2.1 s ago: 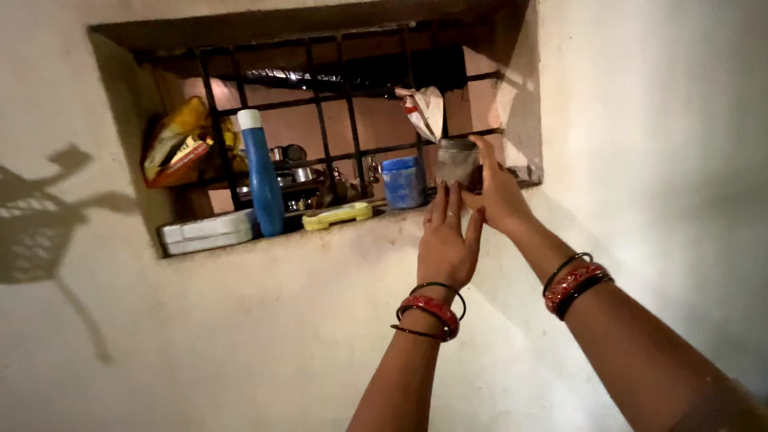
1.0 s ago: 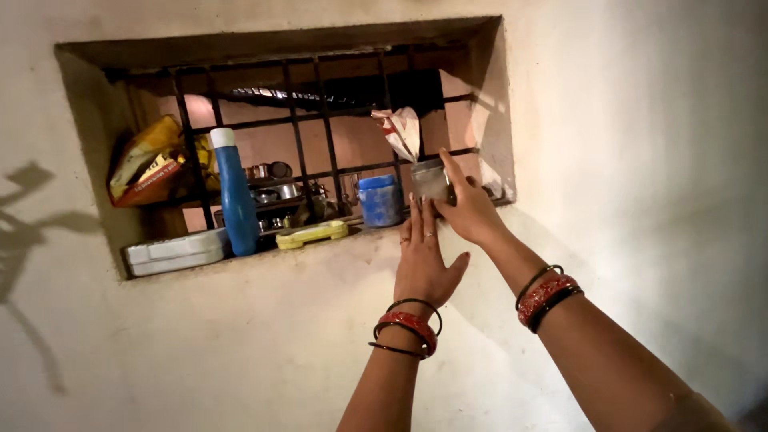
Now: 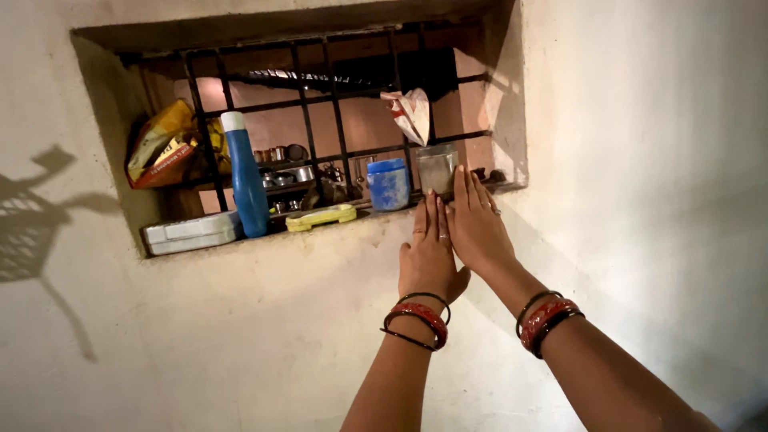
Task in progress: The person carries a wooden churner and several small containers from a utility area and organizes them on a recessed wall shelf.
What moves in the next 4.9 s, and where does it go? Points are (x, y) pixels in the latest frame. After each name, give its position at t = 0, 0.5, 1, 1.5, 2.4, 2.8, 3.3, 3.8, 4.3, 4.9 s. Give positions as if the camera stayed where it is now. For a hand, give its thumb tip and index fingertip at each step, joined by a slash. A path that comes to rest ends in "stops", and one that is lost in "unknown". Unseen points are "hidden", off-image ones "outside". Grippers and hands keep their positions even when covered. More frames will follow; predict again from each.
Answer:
left hand: (466, 267)/(442, 201) (446, 286)/(429, 212) (433, 274)/(415, 222) (408, 337)/(373, 307) outside outside unknown
right hand: (449, 207)/(464, 169) (441, 253)/(458, 198) (426, 254)/(429, 218) (414, 320)/(402, 302) outside outside unknown

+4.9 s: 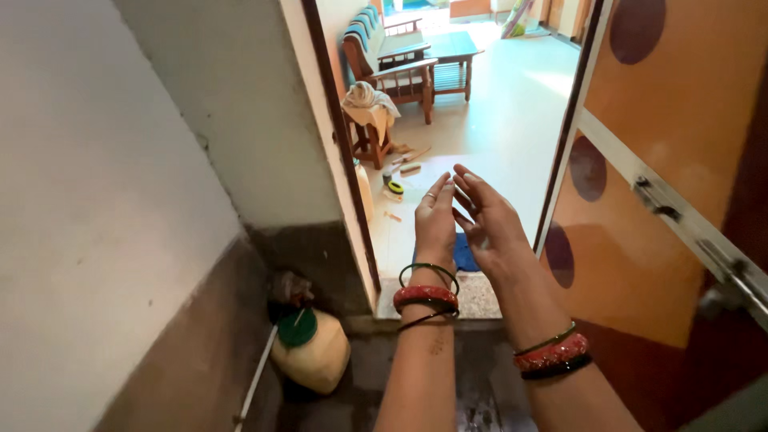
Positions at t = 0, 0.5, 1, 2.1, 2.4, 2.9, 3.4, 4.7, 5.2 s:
left hand: (449, 186)/(452, 176) (448, 123)/(454, 118) (457, 94)/(457, 92) (420, 54)/(422, 55) (412, 54)/(413, 56) (417, 49)/(417, 54) (421, 40)/(421, 43) (386, 35)/(389, 39) (388, 39)/(387, 43)
right hand: (472, 178)/(458, 167) (449, 114)/(443, 109) (461, 82)/(454, 79) (421, 46)/(416, 45) (415, 46)/(410, 45) (421, 40)/(415, 40) (426, 31)/(419, 32) (390, 22)/(384, 26) (391, 28)/(385, 31)

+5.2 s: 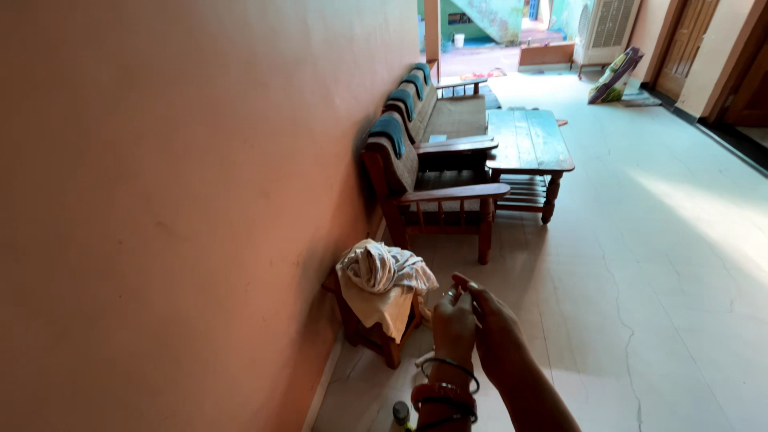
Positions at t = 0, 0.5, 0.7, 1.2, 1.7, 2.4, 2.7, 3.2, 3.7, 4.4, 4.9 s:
small dark jar: (401, 416) (401, 416) (401, 416) (401, 416) (401, 416) (401, 416) (401, 416) (401, 416) (411, 383) (441, 378) (451, 376)
round dark jar lid: (401, 410) (401, 410) (401, 410) (401, 410) (401, 410) (401, 410) (401, 410) (401, 410) (411, 381) (441, 377) (451, 371)
left hand: (464, 292)/(459, 284) (444, 286)/(447, 275) (441, 286)/(446, 274) (432, 302)/(424, 295) (428, 328)/(415, 319) (421, 354)/(411, 344) (407, 361)/(401, 354) (424, 389)/(411, 368) (418, 386)/(402, 372) (449, 379)/(424, 356) (452, 379)/(432, 357)
right hand: (477, 287)/(456, 279) (467, 280)/(446, 272) (464, 281)/(446, 273) (434, 295)/(422, 290) (420, 321)/(416, 313) (415, 350)/(411, 341) (425, 358)/(421, 350) (437, 378)/(430, 374) (434, 384)/(434, 371) (437, 390)/(445, 357) (448, 378)/(453, 351)

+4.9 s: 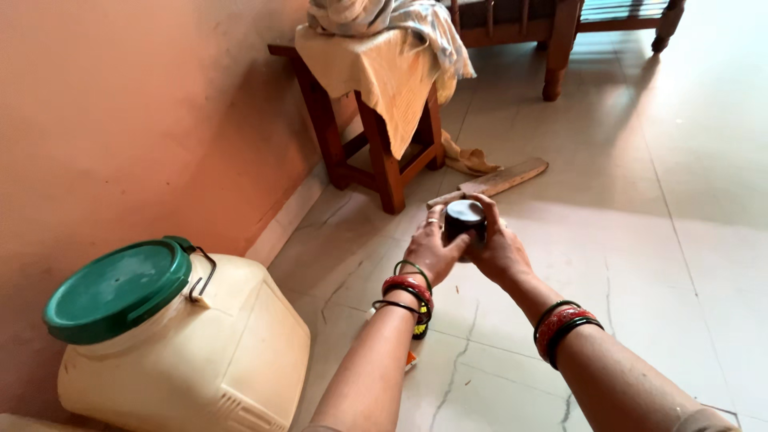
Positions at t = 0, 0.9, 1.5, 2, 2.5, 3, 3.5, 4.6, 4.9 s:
small dark jar: (464, 227) (407, 241) (409, 256) (404, 258) (402, 264) (390, 254) (374, 256) (392, 246) (394, 246)
round dark jar lid: (466, 211) (416, 224) (422, 251) (415, 253) (411, 260) (454, 241) (461, 237) (408, 246) (410, 244)
left hand: (466, 239)/(436, 202) (419, 254)/(395, 222) (406, 262)/(400, 228) (399, 271)/(394, 234) (404, 271)/(405, 233) (393, 264)/(380, 228) (388, 267)/(358, 237) (402, 260)/(380, 220) (412, 264)/(394, 221)
right hand: (460, 242)/(476, 193) (412, 243)/(415, 202) (425, 235)/(431, 229) (406, 266)/(413, 228) (419, 278)/(398, 238) (449, 265)/(445, 217) (452, 259)/(452, 211) (406, 269)/(396, 219) (409, 265)/(397, 216)

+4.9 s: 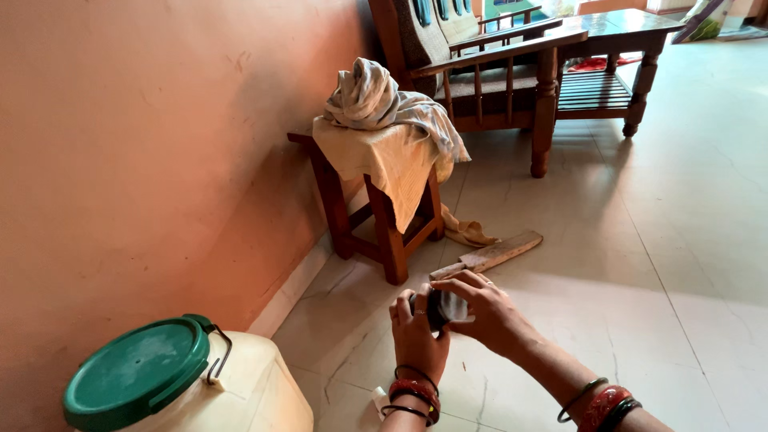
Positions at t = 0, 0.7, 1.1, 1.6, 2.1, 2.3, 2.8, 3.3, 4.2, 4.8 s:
small dark jar: (427, 310) (436, 311) (438, 311) (448, 303) (462, 294) (462, 290) (461, 278) (473, 245) outside hidden
round dark jar lid: (448, 307) (454, 310) (455, 311) (463, 299) (463, 281) (463, 278) (463, 267) (474, 232) outside hidden
left hand: (445, 327)/(427, 285) (442, 333)/(435, 290) (438, 331)/(435, 289) (461, 328)/(435, 280) (475, 306)/(444, 272) (473, 301)/(439, 270) (439, 266)/(445, 262) (474, 262)/(442, 232) outside unknown
right hand: (447, 328)/(433, 281) (443, 338)/(444, 283) (442, 332)/(447, 285) (446, 325)/(459, 260) (450, 299)/(467, 272) (451, 294)/(468, 269) (451, 286)/(468, 264) (459, 246)/(480, 231) outside unknown

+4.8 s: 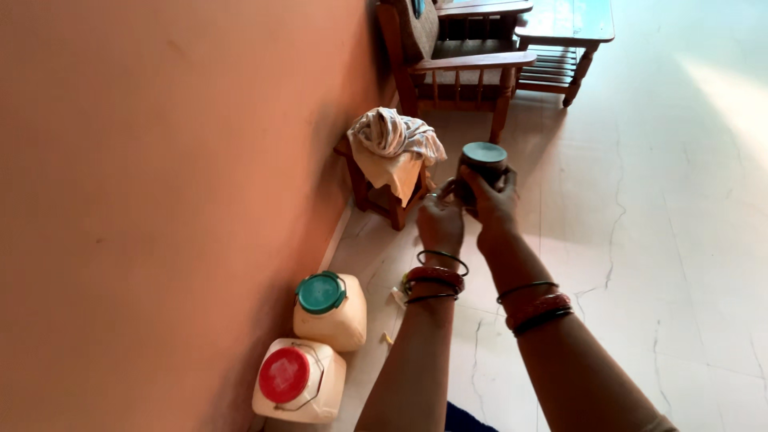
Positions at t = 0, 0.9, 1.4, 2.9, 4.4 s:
small dark jar: (481, 173) (470, 254) (466, 340) hidden hidden
round dark jar lid: (484, 154) (479, 227) (476, 312) hidden hidden
left hand: (459, 192)/(452, 182) (486, 287)/(452, 251) (469, 364)/(450, 332) unknown
right hand: (465, 173)/(491, 163) (460, 259)/(483, 232) (438, 373)/(480, 328) unknown

